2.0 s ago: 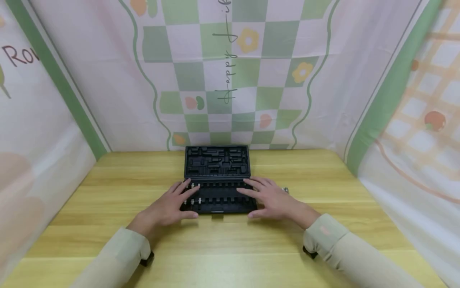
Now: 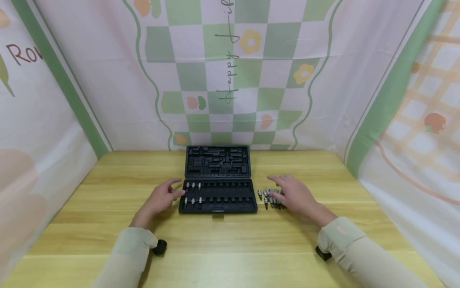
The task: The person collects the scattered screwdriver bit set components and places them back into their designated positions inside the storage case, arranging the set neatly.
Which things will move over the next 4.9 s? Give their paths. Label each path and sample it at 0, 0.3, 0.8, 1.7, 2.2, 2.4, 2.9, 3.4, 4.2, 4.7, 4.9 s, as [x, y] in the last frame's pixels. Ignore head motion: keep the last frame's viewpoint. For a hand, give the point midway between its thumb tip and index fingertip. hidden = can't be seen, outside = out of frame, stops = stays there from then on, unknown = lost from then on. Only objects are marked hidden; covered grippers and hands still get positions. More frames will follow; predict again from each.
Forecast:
silver screwdriver bit socket: [286, 191] [286, 191] [286, 191] [286, 191] [287, 191] [287, 191] [287, 189] [286, 185] [279, 176] [269, 177] [265, 177]
right hand: [278, 185] [282, 183] [289, 182] [295, 187] [296, 190] [295, 190] [296, 189] [295, 187] [289, 177] [278, 178] [275, 178]

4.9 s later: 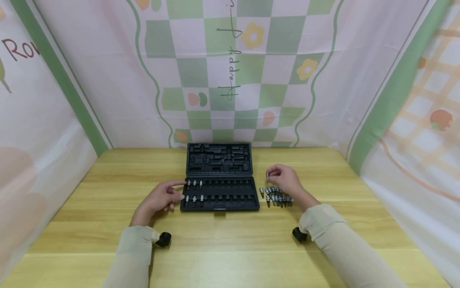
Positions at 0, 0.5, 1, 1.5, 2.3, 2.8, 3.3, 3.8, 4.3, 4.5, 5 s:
silver screwdriver bit socket: [267, 175] [258, 177] [253, 179] [251, 182] stops
right hand: [277, 176] [267, 177] [262, 177] stops

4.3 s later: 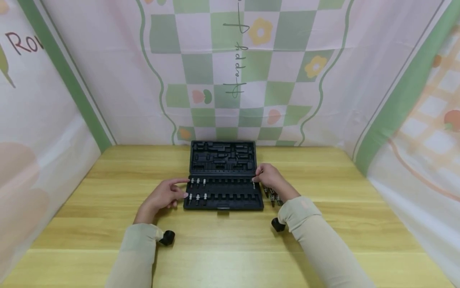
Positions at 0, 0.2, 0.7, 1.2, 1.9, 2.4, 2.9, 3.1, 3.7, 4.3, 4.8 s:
silver screwdriver bit socket: [289, 189] [289, 189] [289, 189] [289, 189] [289, 189] [289, 189] [289, 189] [290, 188] [291, 184] [288, 180] [284, 176]
right hand: [265, 177] [264, 178] [265, 179] [271, 176] [285, 179] [296, 186] [299, 190] [300, 188] [300, 185] [299, 181] [293, 176]

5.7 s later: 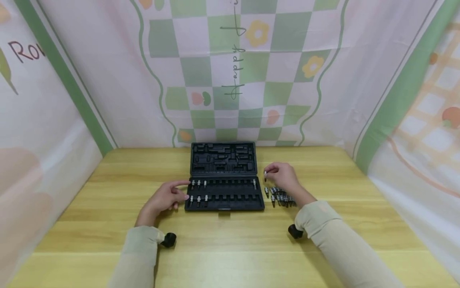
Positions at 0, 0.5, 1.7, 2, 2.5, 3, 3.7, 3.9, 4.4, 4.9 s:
silver screwdriver bit socket: [265, 175] [256, 177] [249, 183] stops
right hand: [274, 174] [265, 177] [258, 179] stops

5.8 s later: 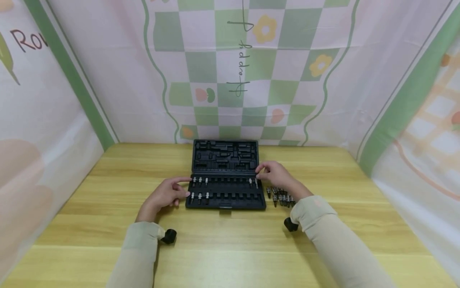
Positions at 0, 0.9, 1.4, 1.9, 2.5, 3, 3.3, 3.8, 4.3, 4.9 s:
silver screwdriver bit socket: [288, 190] [288, 190] [288, 190] [288, 189] [289, 185] [287, 178] [282, 172] [271, 170] [260, 174] [249, 178]
right hand: [266, 175] [291, 181] [296, 187] [297, 190] [298, 187] [296, 179] [291, 174] [280, 171] [270, 172] [259, 176]

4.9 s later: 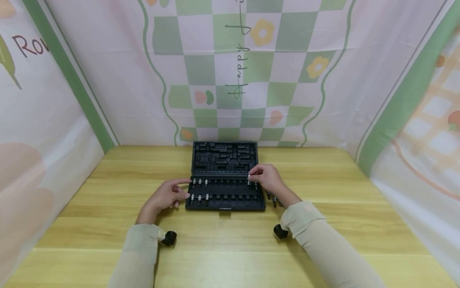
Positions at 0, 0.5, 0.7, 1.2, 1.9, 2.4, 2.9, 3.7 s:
right hand: [258, 177] [254, 179] [253, 179] [253, 178] [261, 175] [271, 177] [281, 182] [291, 187]

